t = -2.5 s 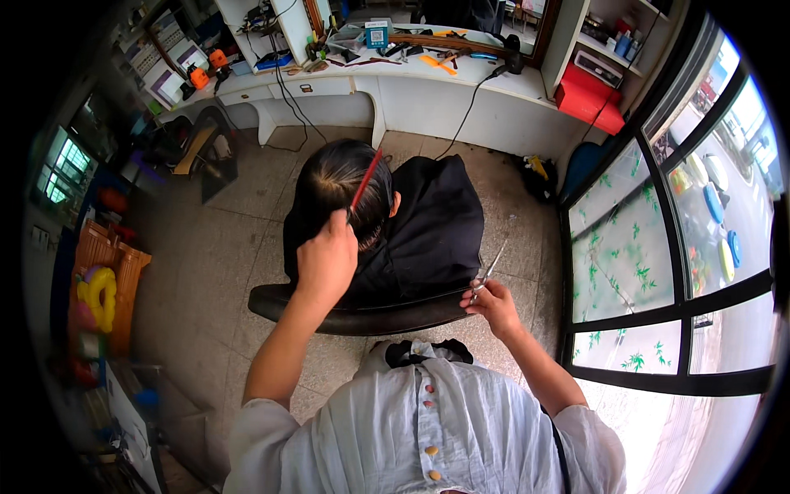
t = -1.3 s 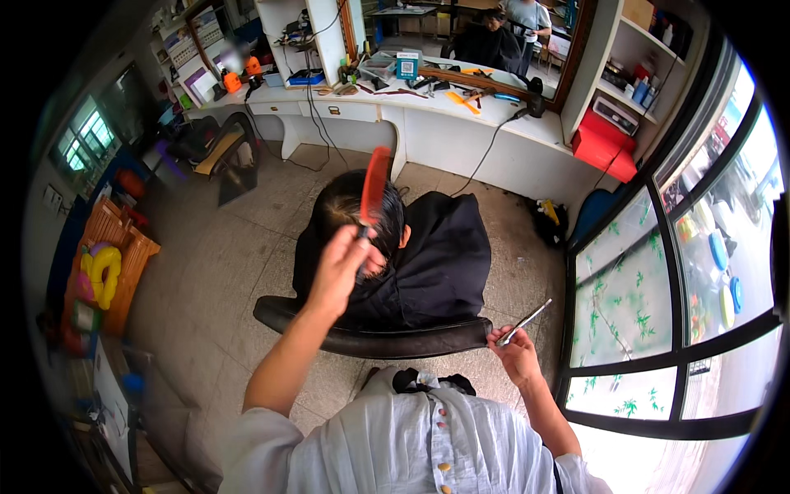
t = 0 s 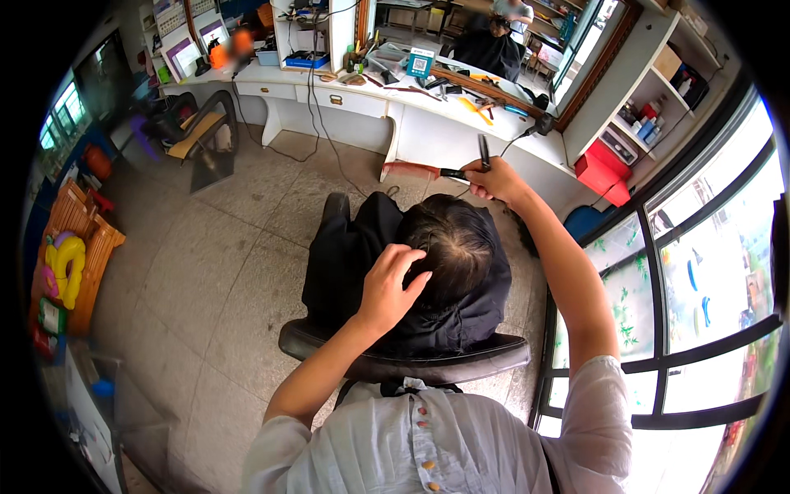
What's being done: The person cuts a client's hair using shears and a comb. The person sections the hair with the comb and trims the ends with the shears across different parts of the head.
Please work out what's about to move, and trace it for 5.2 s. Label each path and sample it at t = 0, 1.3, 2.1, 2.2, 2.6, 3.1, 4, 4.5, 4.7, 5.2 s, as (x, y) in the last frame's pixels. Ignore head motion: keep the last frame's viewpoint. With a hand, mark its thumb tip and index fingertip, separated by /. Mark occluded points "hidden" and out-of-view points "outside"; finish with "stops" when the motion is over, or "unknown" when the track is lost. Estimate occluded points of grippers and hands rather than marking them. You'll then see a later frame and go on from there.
red comb with black handle: (427, 170) (485, 293) (465, 231) (465, 242) (465, 347) (464, 258) (544, 286) (472, 250) (419, 344) (507, 273)
silver hair shears: (484, 154) (578, 329) (550, 242) (555, 255) (556, 374) (468, 364) (555, 331) (506, 353) (459, 386) (509, 367)
left hand: (423, 273)/(419, 254) (421, 200)/(425, 205) (436, 301)/(445, 291) (426, 293)/(433, 283) (361, 242)/(376, 239) (344, 263)/(357, 258) (379, 239)/(390, 225) (405, 277)/(405, 273) (361, 272)/(365, 268) (406, 249)/(410, 229)
right hand: (466, 175)/(462, 175) (541, 312)/(532, 297) (520, 240)/(509, 229) (523, 251)/(512, 238) (521, 344)/(513, 332) (485, 319)/(493, 297) (555, 321)/(560, 309) (499, 308)/(505, 289) (465, 351)/(454, 332) (517, 329)/(528, 312)

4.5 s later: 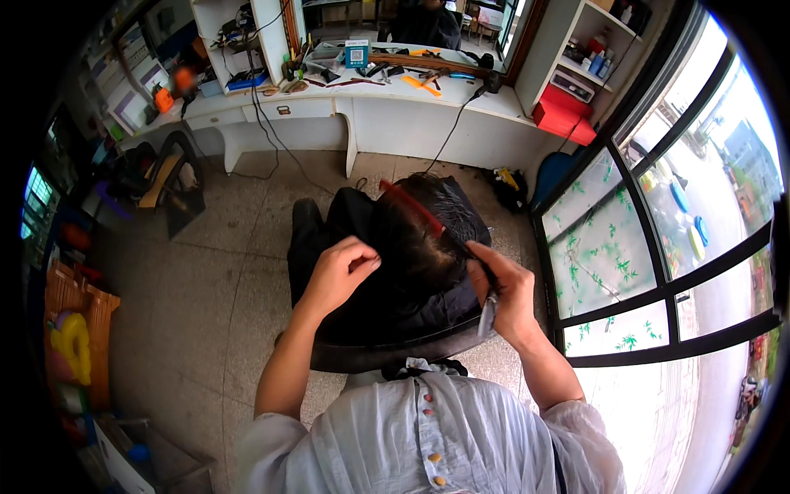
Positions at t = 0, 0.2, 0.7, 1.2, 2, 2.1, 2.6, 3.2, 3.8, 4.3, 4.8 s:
red comb with black handle: (427, 217) (399, 323) (475, 233) (426, 189) (431, 178) (426, 191) (446, 158) (418, 204) (389, 159) (436, 234) (471, 286)
silver hair shears: (488, 314) (449, 357) (501, 328) (466, 285) (492, 246) (474, 255) (517, 179) (491, 173) (471, 141) (528, 202) (534, 259)
left hand: (372, 261)/(371, 256) (330, 266)/(333, 262) (359, 233)/(359, 212) (373, 219)/(364, 222) (432, 269)/(380, 208) (430, 268)/(374, 207) (410, 269)/(354, 207) (393, 276)/(338, 214) (400, 274)/(340, 210) (392, 287)/(338, 221) (389, 280)/(335, 228)
right hand: (469, 269)/(470, 248) (447, 320)/(430, 304) (500, 287)/(506, 267) (478, 236)/(478, 215) (486, 209)/(481, 191) (481, 218)/(474, 198) (482, 183)/(475, 181) (460, 198)/(447, 197) (438, 163)/(430, 161) (484, 215)/(469, 209) (513, 256)/(497, 253)

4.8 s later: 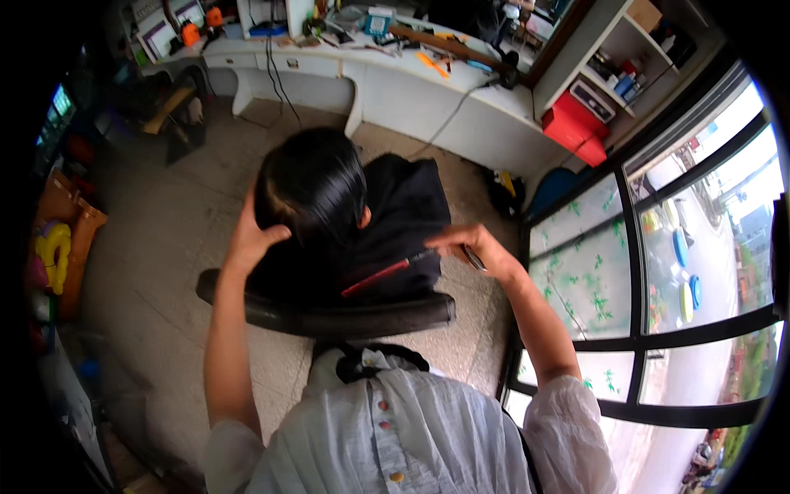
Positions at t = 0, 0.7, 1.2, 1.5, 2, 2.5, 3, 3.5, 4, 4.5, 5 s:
red comb with black handle: (390, 269) (361, 242) (359, 162) (350, 223) (323, 199) (331, 261) (242, 242) (319, 238) (275, 266) (270, 289) (261, 251)
silver hair shears: (473, 258) (429, 226) (407, 201) (417, 234) (400, 225) (416, 253) (448, 237) (447, 250) (349, 268) (305, 280) (318, 267)
left hand: (295, 237)/(267, 176) (268, 217)/(257, 187) (273, 223)/(266, 185) (273, 226)/(264, 186) (267, 216)/(252, 196) (316, 301)/(323, 279) (255, 274)/(256, 260) (303, 264)/(298, 253) (261, 288)/(258, 276) (253, 307)/(251, 295) (247, 280)/(248, 268)
right hand: (449, 248)/(428, 239) (405, 219)/(399, 212) (371, 197)/(367, 191) (385, 220)/(378, 216) (389, 194)/(373, 179) (381, 277)/(370, 276) (422, 243)/(410, 258) (442, 268)/(429, 261) (335, 310)/(329, 286) (299, 314)/(296, 293) (312, 306)/(300, 291)

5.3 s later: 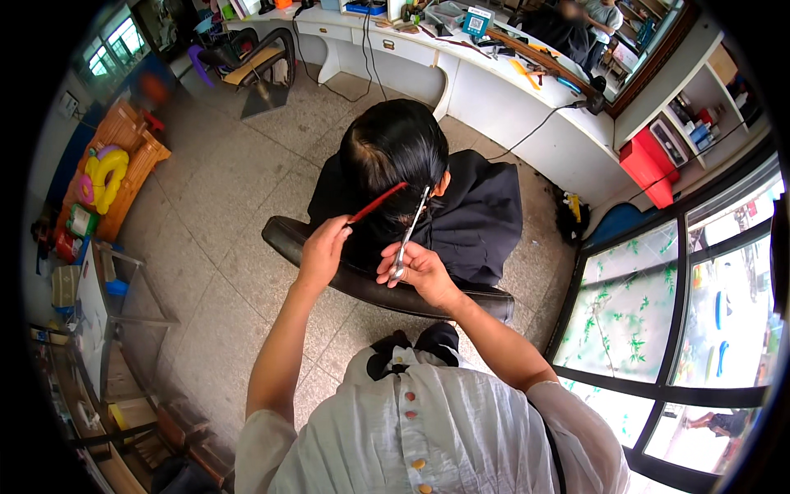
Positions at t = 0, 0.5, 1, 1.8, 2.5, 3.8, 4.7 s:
red comb with black handle: (369, 207) (353, 248) (373, 216) (366, 212) (359, 202) (411, 236) (398, 240)
silver hair shears: (409, 233) (393, 234) (425, 231) (403, 241) (413, 223) (397, 242) (388, 249)
left hand: (346, 230)/(349, 219) (334, 258)/(337, 247) (349, 238)/(351, 227) (341, 237)/(342, 225) (330, 228)/(333, 217) (369, 255)/(375, 245) (363, 256)/(365, 248)
right hand: (393, 268)/(385, 252) (376, 267)/(376, 251) (398, 260)/(393, 245) (384, 271)/(380, 256) (395, 256)/(386, 242) (391, 280)/(385, 266) (382, 285)/(376, 268)

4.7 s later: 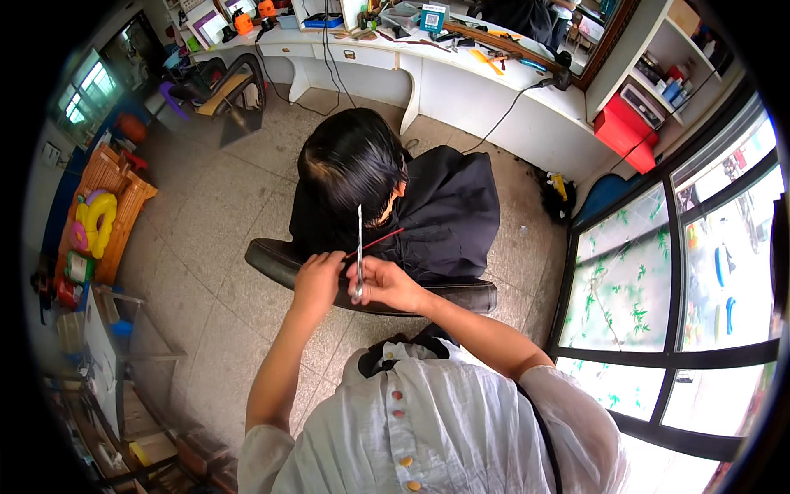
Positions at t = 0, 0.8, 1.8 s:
red comb with black handle: (370, 245) (352, 246) (344, 228)
silver hair shears: (359, 254) (359, 261) (397, 196)
left hand: (339, 264)/(340, 256) (329, 265)/(328, 256) (319, 257)/(319, 247)
right hand: (357, 289)/(350, 274) (355, 295)/(349, 279) (385, 230)/(376, 223)

